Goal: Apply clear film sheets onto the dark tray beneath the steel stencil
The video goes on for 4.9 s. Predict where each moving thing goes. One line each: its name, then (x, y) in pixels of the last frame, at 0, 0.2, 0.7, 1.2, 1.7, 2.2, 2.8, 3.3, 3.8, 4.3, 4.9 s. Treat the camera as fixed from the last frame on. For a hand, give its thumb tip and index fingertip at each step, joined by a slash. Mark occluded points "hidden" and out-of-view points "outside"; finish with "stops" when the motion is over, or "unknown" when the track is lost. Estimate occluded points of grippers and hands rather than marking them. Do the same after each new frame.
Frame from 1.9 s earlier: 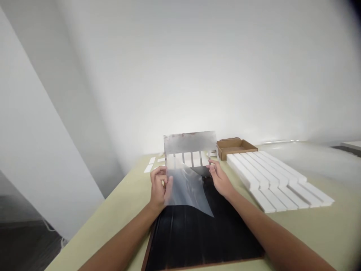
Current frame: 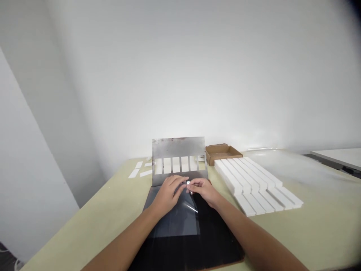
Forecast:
left hand: (184, 185)/(189, 179) (185, 185)/(188, 182) (184, 187)/(186, 184) (185, 187)/(188, 188) (185, 188)/(186, 190) (186, 190)/(190, 184) (184, 190)/(187, 190) (180, 187)/(186, 180) (179, 185)/(184, 182) (179, 185)/(183, 184) (179, 185)/(183, 181)

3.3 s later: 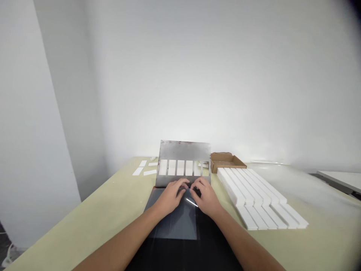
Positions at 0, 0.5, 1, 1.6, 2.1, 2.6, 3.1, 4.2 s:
left hand: (184, 190)/(190, 184) (182, 188)/(187, 186) (183, 188)/(186, 187) (182, 189)/(187, 184) (182, 189)/(186, 188) (180, 187)/(186, 184) (187, 196)/(191, 194) (192, 211)/(192, 185)
right hand: (193, 190)/(191, 191) (193, 191)/(192, 193) (194, 192)/(192, 193) (193, 192)/(191, 192) (193, 198)/(191, 197) (194, 198)/(191, 197) (195, 198)/(191, 195) (190, 202)/(190, 202)

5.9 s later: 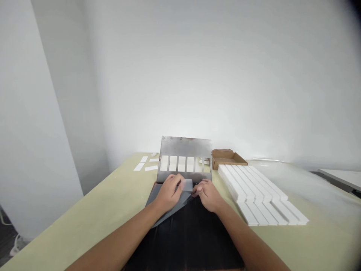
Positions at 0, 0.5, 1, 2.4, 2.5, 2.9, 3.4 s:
large clear film sheet: (178, 209) (168, 209) (184, 236) (187, 237) stops
narrow clear film strip: (182, 191) (150, 208) (93, 238) (149, 232) (149, 231) (150, 229) (147, 228)
right hand: (196, 186)/(192, 197) (192, 190)/(190, 198) (223, 262)/(212, 257) outside/(217, 237) (226, 269)/(218, 238) outside/(216, 233) outside/(216, 233)

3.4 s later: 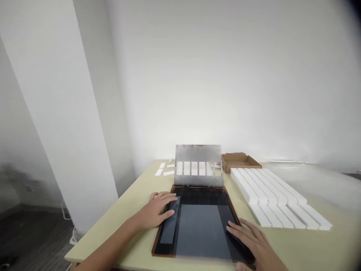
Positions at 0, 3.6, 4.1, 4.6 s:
large clear film sheet: (202, 230) (202, 230) (202, 230) (213, 230)
narrow clear film strip: (170, 221) (174, 203) stops

